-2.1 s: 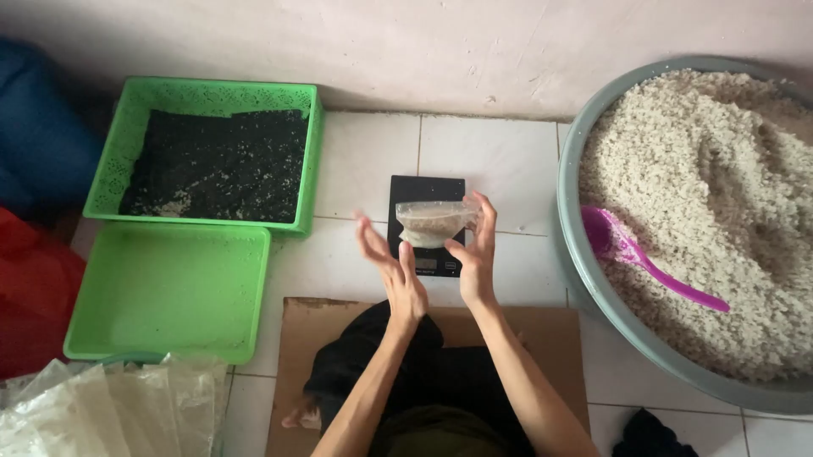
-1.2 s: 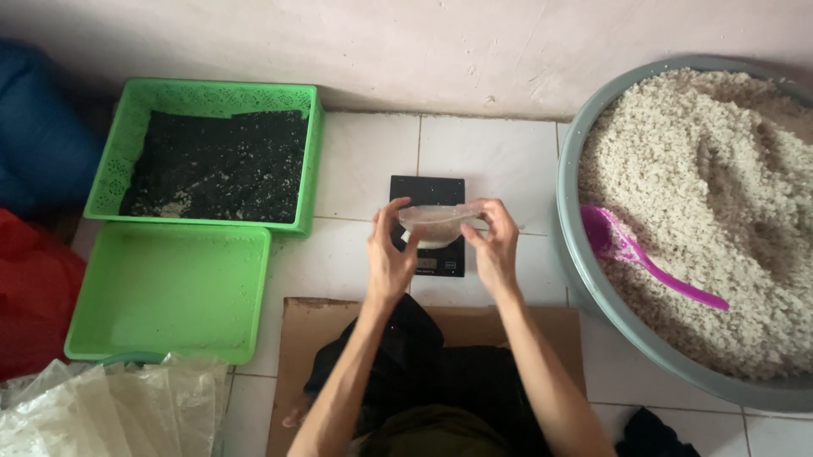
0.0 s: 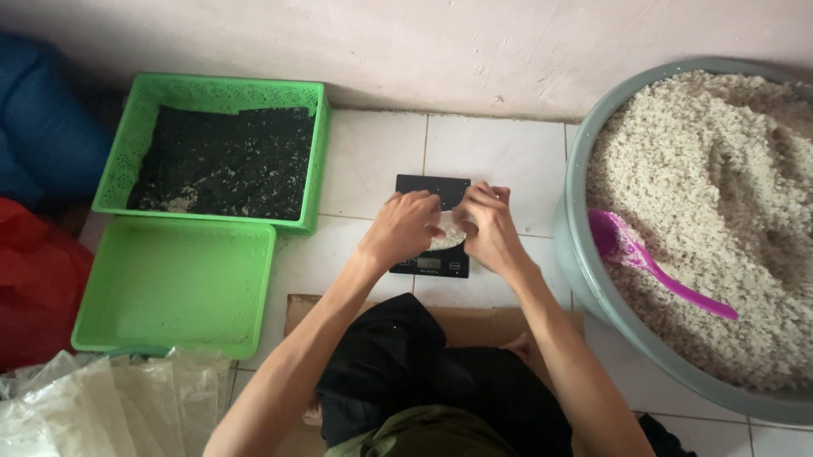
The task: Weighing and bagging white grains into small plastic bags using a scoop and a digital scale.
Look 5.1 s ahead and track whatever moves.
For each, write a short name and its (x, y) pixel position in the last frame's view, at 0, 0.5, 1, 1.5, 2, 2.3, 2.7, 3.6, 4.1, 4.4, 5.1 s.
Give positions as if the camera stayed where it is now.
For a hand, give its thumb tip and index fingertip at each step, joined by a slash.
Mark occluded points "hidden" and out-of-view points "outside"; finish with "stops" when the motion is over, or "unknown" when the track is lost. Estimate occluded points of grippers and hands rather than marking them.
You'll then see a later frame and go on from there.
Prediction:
left hand: (437, 229)/(434, 221) (436, 234)/(438, 211) (442, 236)/(441, 218) (442, 227)/(441, 213) (444, 234)/(437, 212) (443, 229)/(436, 212) (443, 222)/(438, 215) (449, 224)/(445, 208) (442, 229)/(435, 214) (428, 224)/(423, 214) (412, 224)/(410, 221)
right hand: (456, 224)/(456, 226) (454, 223)/(449, 223) (459, 221)/(451, 229) (462, 217)/(453, 227) (455, 217)/(449, 221) (456, 218)/(450, 219) (458, 215)/(451, 215) (468, 211)/(457, 215) (465, 224)/(475, 221) (466, 214)/(474, 217) (459, 214)/(463, 221)

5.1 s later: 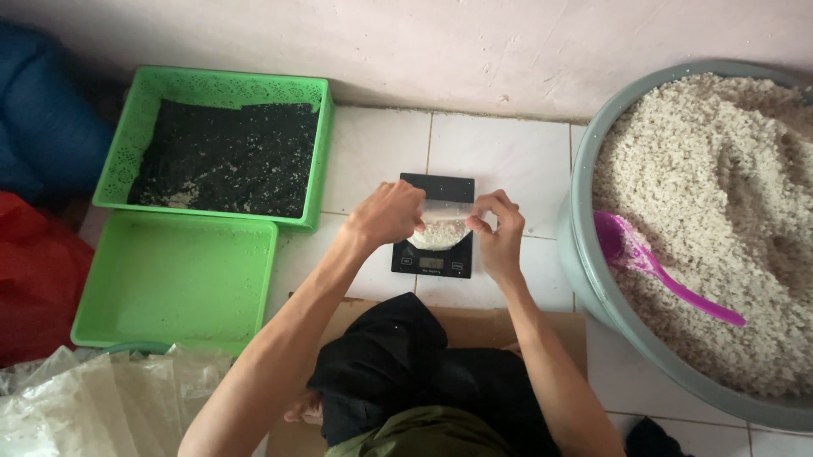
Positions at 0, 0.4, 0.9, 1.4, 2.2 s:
left hand: (416, 221)/(413, 218) (415, 229)/(417, 212) (411, 263)/(393, 240) (407, 267)/(397, 253) (415, 260)/(399, 234)
right hand: (464, 212)/(467, 220) (461, 220)/(468, 215) (477, 263)/(483, 253) (483, 269)/(484, 259) (481, 274)/(482, 266)

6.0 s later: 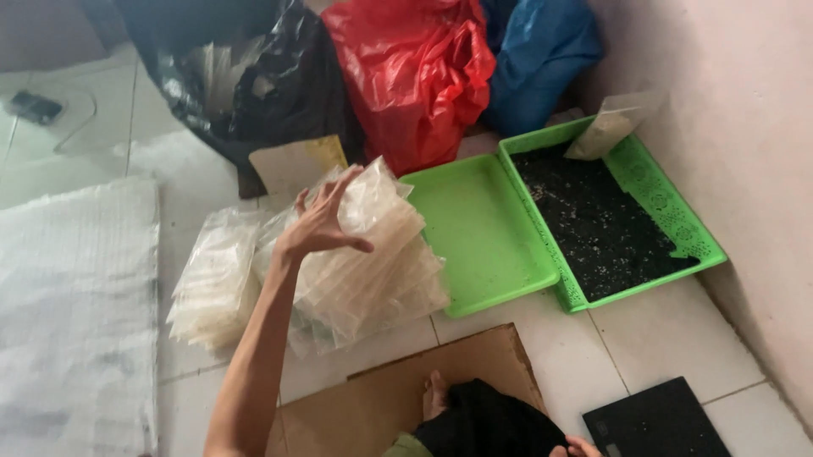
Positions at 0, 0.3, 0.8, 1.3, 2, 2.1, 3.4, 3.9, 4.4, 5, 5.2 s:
small clear zip bag: (371, 209) (410, 232) (487, 293) (596, 355) outside outside outside outside outside outside outside
left hand: (373, 251)/(360, 171) (407, 276)/(422, 195) (465, 322)/(541, 283) (589, 437)/(604, 295) outside outside outside outside outside outside outside
right hand: (559, 449)/(564, 434) (538, 415)/(540, 403) (552, 334)/(537, 345) (649, 417)/(636, 409) outside outside outside unknown

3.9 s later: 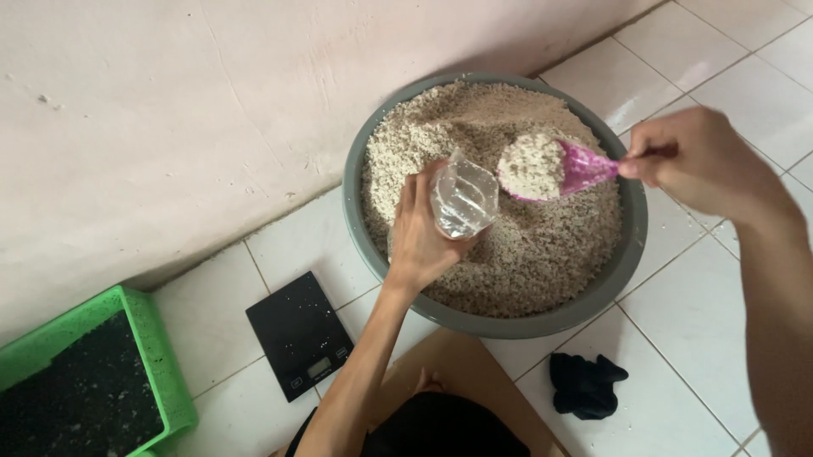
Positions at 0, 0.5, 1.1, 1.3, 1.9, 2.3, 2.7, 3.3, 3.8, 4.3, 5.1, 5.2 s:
magenta plastic scoop: (582, 168) (503, 174) (569, 170) (531, 204) (530, 207) (565, 163) (518, 170) (540, 135) (523, 176) (537, 151) (598, 86) (606, 100)
left hand: (493, 232)/(437, 164) (499, 234)/(452, 159) (485, 220)/(434, 156) (483, 221)/(432, 158) (479, 226)/(432, 161) (484, 228)/(426, 161) (485, 229)/(441, 167) (478, 229)/(434, 167) (474, 221)/(429, 164) (471, 224)/(421, 164) stops
right hand: (630, 171)/(638, 182) (530, 156)/(545, 171) (591, 189)/(611, 184) (548, 216)/(563, 213) (560, 214)/(564, 220) (608, 163)/(616, 177) (559, 156)/(565, 166) (559, 145)/(574, 141) (549, 176)/(555, 183) (574, 151)/(590, 161) (566, 85)/(641, 101) (607, 105)/(648, 114)

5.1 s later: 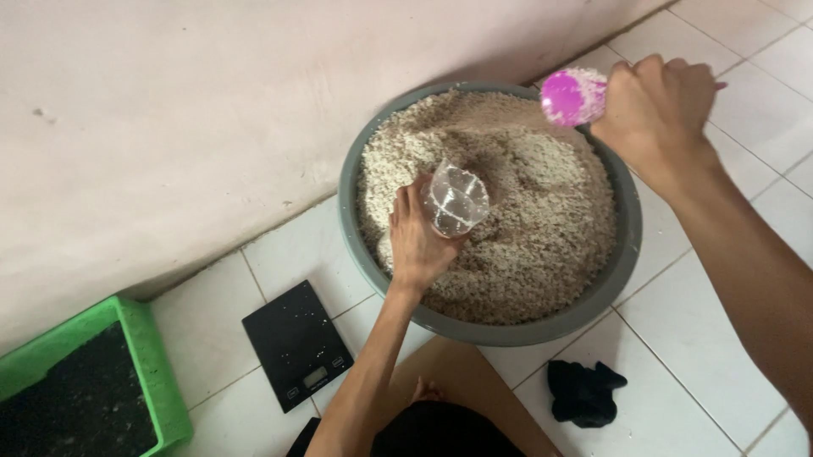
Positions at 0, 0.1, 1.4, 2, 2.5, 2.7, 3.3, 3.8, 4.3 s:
magenta plastic scoop: (592, 95) (600, 109) (501, 165) (605, 167) (537, 217) (535, 209) (522, 174) (470, 179) (528, 186)
right hand: (561, 94)/(633, 109) (600, 114)/(640, 123) (537, 151)/(546, 165) (626, 175)/(658, 181) (562, 220)/(564, 226) (562, 211)/(566, 223) (560, 167)/(566, 179) (501, 188)/(502, 180) (539, 195)/(561, 186)

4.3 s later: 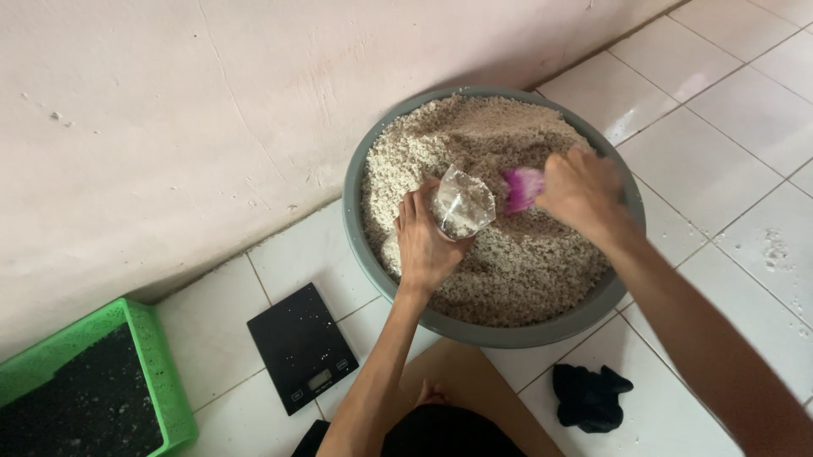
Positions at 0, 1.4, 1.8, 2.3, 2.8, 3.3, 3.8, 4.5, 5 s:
small clear zip bag: (461, 207) (461, 207) (460, 209) (459, 211) (462, 209) (429, 188) (488, 172) (495, 169) (488, 156)
magenta plastic scoop: (532, 189) (525, 170) (525, 180) (510, 192) (572, 180) (529, 197) (554, 201) stops
left hand: (475, 235)/(438, 182) (473, 241)/(435, 182) (474, 241)/(435, 182) (476, 238)/(443, 185) (475, 235)/(442, 184) (463, 204)/(410, 160) (532, 187)/(488, 137) (545, 180)/(492, 128) (543, 168)/(479, 110)
right hand: (544, 198)/(566, 189) (577, 168)/(578, 179) (575, 170)/(573, 185) (548, 186)/(558, 201) (592, 192)/(606, 194) (534, 215)/(534, 172) (457, 245)/(467, 166) (459, 247)/(482, 159) (460, 239)/(473, 176)

